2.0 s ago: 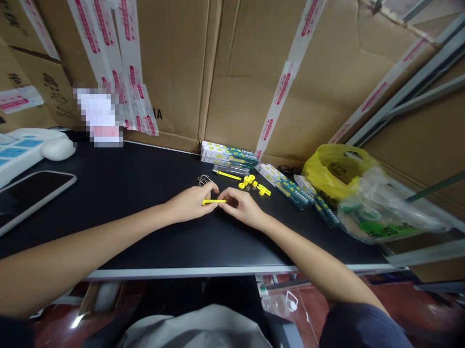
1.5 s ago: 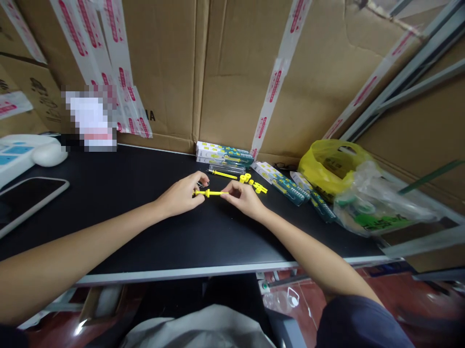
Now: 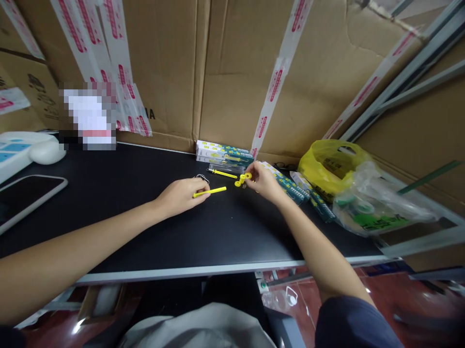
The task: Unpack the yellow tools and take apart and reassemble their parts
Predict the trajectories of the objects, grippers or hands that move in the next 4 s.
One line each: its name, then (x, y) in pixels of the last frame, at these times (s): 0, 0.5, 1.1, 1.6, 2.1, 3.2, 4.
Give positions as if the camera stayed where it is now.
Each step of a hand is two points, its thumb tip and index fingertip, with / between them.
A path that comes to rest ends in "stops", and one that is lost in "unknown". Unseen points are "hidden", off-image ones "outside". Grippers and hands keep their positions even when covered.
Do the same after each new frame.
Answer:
yellow plastic rod: (211, 191) (212, 196) (210, 201) (221, 186) (222, 172) (223, 176) (223, 176)
left hand: (208, 195)/(206, 196) (209, 198)/(208, 199) (212, 203)/(211, 203) (211, 191)/(214, 178) (206, 187)/(212, 171) (209, 192)/(213, 180) (205, 192)/(212, 181)
right hand: (247, 180)/(246, 175) (255, 184)/(254, 183) (222, 201)/(221, 196) (229, 188)/(230, 189) (228, 171)/(228, 172) (236, 183)/(237, 179) (242, 189)/(239, 185)

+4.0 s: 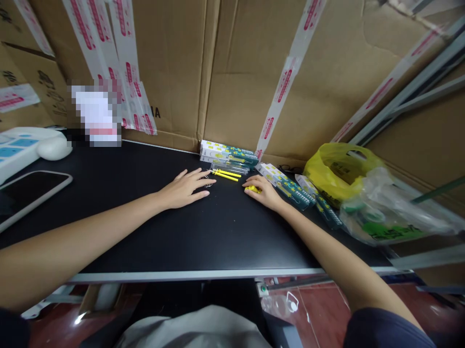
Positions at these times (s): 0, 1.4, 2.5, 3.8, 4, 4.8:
bunch of small yellow caps: (253, 189) (254, 193) (258, 195) (259, 198) (259, 198) (256, 197)
left hand: (208, 192)/(215, 182) (213, 200)/(219, 190) (218, 204)/(226, 196) (255, 192)/(258, 189) (254, 193)/(256, 190) (228, 198)/(231, 193)
right hand: (246, 191)/(243, 187) (247, 197)/(246, 187) (262, 181)/(257, 177) (261, 189)/(257, 191) (261, 187)/(257, 191) (247, 164)/(246, 154)

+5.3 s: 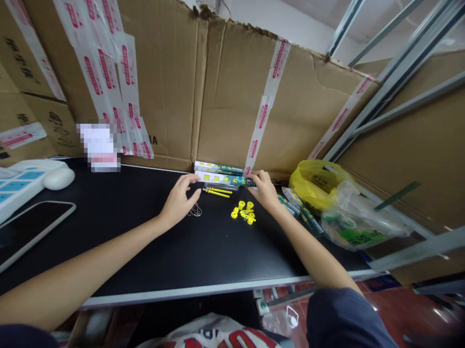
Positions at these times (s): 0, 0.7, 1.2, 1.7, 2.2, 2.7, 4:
long white and teal box: (227, 180) (232, 187) stops
left hand: (198, 191)/(201, 180) (204, 194)/(202, 190) (206, 198)/(206, 191) (206, 201)/(207, 193) (204, 201)/(205, 193) (200, 198)/(205, 193) (202, 193)/(202, 197)
right hand: (248, 186)/(245, 177) (257, 192)/(254, 182) (261, 192)/(256, 183) (260, 193)/(255, 183) (261, 192)/(255, 183) (258, 194)/(254, 184) (253, 196)/(250, 186)

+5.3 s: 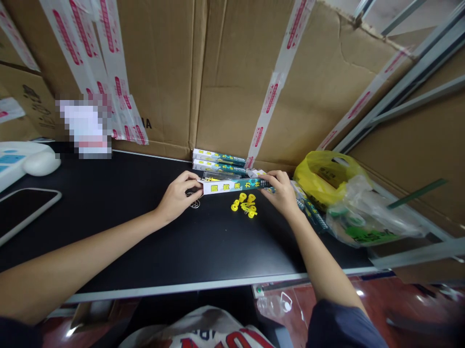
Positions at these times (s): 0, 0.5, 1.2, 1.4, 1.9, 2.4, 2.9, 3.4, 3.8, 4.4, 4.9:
long white and teal box: (236, 186) (241, 183) (250, 182) (250, 182) (280, 161) (281, 182) stops
yellow and clear spring scale: hidden (203, 183) (209, 189) (209, 190) (210, 173) (213, 181) (217, 187) (216, 190) (209, 206) stops
yellow end cap: hidden hidden hidden hidden (237, 171) (239, 181) (243, 191) (246, 194) (241, 198) (234, 204) (232, 205)
left hand: (202, 189)/(202, 192) (203, 192)/(193, 194) (207, 195)/(199, 180) (207, 193)/(206, 188) (185, 168)/(189, 175) (191, 172)/(194, 179) (196, 176)/(198, 184) (199, 183)/(205, 184) (214, 216)/(228, 209) (211, 209)/(219, 199) (212, 211)/(216, 202)
right hand: (263, 187)/(258, 176) (265, 185)/(262, 174) (273, 182)/(269, 172) (274, 183)/(268, 172) (290, 180)/(295, 173) (290, 194)/(294, 188) (259, 188)/(253, 182) (233, 195)/(234, 192) (227, 204)/(230, 209) (235, 196)/(239, 209) (231, 206)/(234, 207)

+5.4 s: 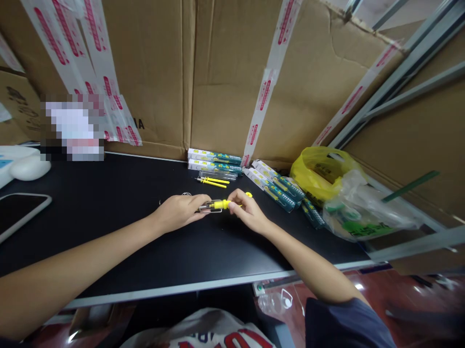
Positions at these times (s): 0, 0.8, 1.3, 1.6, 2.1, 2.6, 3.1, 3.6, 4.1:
left hand: (208, 211)/(208, 203) (208, 206)/(205, 200) (207, 210)/(197, 210) (209, 211)/(200, 205) (210, 209)/(206, 199) (209, 208)/(201, 204) (207, 210)/(199, 207) (209, 209)/(204, 200) (209, 208)/(202, 204)
right hand: (228, 203)/(230, 207) (228, 204)/(231, 204) (227, 212)/(225, 215) (230, 209)/(228, 203) (229, 202)/(231, 213) (229, 208)/(231, 207) (230, 207)/(229, 206) stops

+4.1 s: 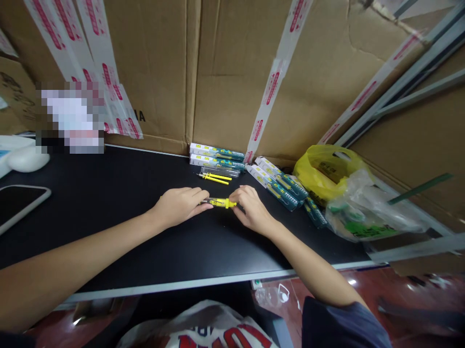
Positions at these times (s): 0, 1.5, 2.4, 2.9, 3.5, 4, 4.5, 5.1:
yellow and clear spring scale: (208, 201) (207, 204) (208, 203) (208, 202) (208, 204) (208, 201) (208, 202) (208, 211)
yellow end cap: (232, 203) (231, 204) (232, 203) (232, 203) (230, 205) (233, 201) (246, 187) hidden
left hand: (211, 205)/(204, 201) (211, 208)/(206, 199) (210, 207)/(206, 199) (210, 207)/(205, 199) (211, 208)/(206, 200) (210, 206)/(205, 197) (210, 206)/(204, 198) (212, 215)/(204, 208)
right hand: (234, 206)/(229, 206) (233, 206)/(231, 203) (231, 208)/(231, 203) (229, 208)/(229, 204) (232, 202)/(231, 208) (232, 205)/(231, 203) (245, 190)/(246, 188) (236, 210)/(239, 208)

